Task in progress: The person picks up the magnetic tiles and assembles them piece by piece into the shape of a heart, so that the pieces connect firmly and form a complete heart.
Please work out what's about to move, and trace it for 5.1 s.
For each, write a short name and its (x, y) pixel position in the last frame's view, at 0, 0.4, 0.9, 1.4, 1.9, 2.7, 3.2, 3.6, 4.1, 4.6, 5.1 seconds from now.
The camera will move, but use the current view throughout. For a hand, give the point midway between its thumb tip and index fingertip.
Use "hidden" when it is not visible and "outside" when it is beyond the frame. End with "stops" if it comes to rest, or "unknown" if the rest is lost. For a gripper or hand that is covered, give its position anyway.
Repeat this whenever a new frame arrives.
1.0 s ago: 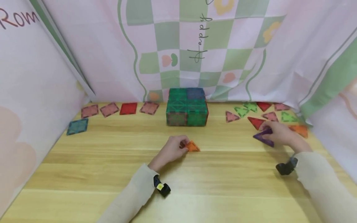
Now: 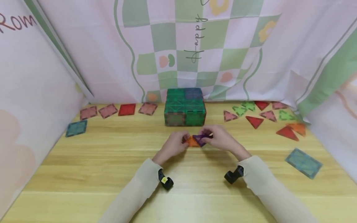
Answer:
orange triangle tile: (192, 142) (191, 142) (191, 143) (192, 143) (192, 144) (191, 144) (191, 144) (191, 144) (191, 144) (182, 143) (141, 139)
purple triangle tile: (200, 140) (197, 138) (199, 139) (199, 139) (199, 139) (199, 139) (198, 139) (199, 140) (198, 140) (189, 139) (148, 132)
pink triangle tile: (229, 116) (229, 116) (228, 115) (227, 114) (226, 121) (209, 142) (208, 142) (210, 143) (209, 143) (200, 141) (159, 132)
left hand: (197, 142) (201, 138) (201, 140) (200, 140) (200, 140) (200, 140) (200, 140) (201, 140) (200, 140) (190, 140) (150, 133)
right hand: (209, 138) (204, 137) (223, 116) (231, 117) (230, 118) (214, 141) (215, 142) (240, 126) (262, 121) stops

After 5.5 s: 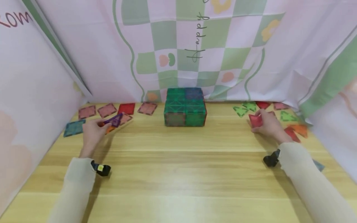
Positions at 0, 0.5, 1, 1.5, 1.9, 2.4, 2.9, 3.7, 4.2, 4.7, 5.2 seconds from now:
orange triangle tile: (109, 129) (102, 127) (102, 128) (101, 128) (102, 128) (98, 129) stops
purple triangle tile: (115, 120) (107, 118) stops
pink triangle tile: (126, 119) (116, 117) stops
red triangle tile: (255, 121) (246, 123) (216, 131) (192, 142) (190, 145) stops
light green triangle tile: (240, 111) (240, 111) (240, 111) (240, 111) (240, 111) (240, 111) (240, 111) (240, 111) (238, 109) (241, 114) (235, 119)
left hand: (117, 122) (108, 119) (108, 121) (106, 121) (106, 121) (105, 110) (174, 131) (195, 144) stops
right hand: (261, 122) (253, 123) (223, 133) (201, 143) (198, 146) (198, 147) (195, 148) (208, 138) (244, 111) (247, 115) (242, 120)

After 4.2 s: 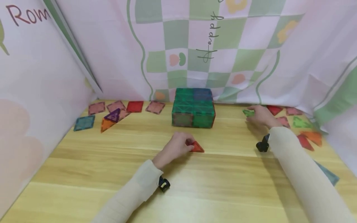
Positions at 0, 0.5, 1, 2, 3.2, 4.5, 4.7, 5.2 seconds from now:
light green triangle tile: (248, 113) (250, 118) (245, 123) (209, 146) stops
red triangle tile: (305, 142) (305, 142) (305, 142) (305, 142) (305, 142) (289, 141) (287, 143) (280, 145)
right hand: (254, 114) (257, 119) (251, 123) (215, 145) (224, 146) (297, 142) (294, 144) (286, 142)

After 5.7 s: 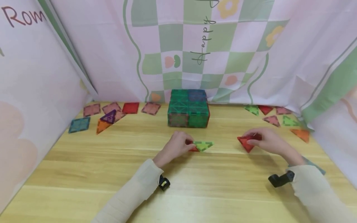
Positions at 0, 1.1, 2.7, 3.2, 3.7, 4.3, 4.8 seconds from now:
red triangle tile: (194, 149) (192, 149) (194, 149) (191, 147) (160, 136) (123, 129) (116, 128)
light green triangle tile: (203, 146) (202, 146) (203, 146) (200, 146) (168, 131) (129, 121) (120, 119)
red triangle tile: (248, 142) (212, 149) (214, 149) (210, 149) (179, 131) (139, 119) (130, 118)
orange triangle tile: (302, 134) (302, 134) (299, 133) (297, 135) (292, 136) (287, 137) (269, 136)
left hand: (200, 147) (201, 147) (202, 146) (199, 145) (169, 132) (130, 124) (121, 123)
right hand: (252, 139) (225, 150) (304, 129) (305, 137) unknown

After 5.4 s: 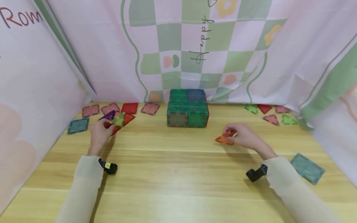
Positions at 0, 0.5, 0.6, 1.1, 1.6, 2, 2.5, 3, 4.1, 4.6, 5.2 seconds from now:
orange triangle tile: (225, 139) (201, 146) (199, 146) stops
pink triangle tile: (271, 119) (271, 119) (271, 119) (271, 119) (271, 119) (271, 119) (271, 119) (271, 119) (271, 119) (267, 121) (256, 131)
left hand: (120, 124) (120, 124) (120, 123) (118, 121) (153, 123) (197, 139) (200, 146) stops
right hand: (232, 137) (209, 146) (207, 146) (205, 147) (203, 148) (204, 149) (202, 149) (224, 140) (280, 121) (274, 123) (265, 129)

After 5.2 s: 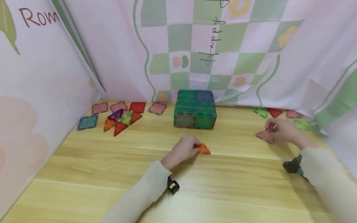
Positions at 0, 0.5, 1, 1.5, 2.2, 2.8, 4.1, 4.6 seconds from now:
pink triangle tile: (266, 136) (231, 144) (214, 148) stops
light green triangle tile: (302, 125) (302, 125) (302, 125) (302, 125) (302, 125) (297, 123) (272, 131) (249, 143)
left hand: (208, 149) (208, 149) (207, 149) (211, 149) (215, 148) stops
right hand: (274, 134) (242, 142) (224, 148) (225, 149) (271, 127) (299, 120) (276, 132) (258, 141)

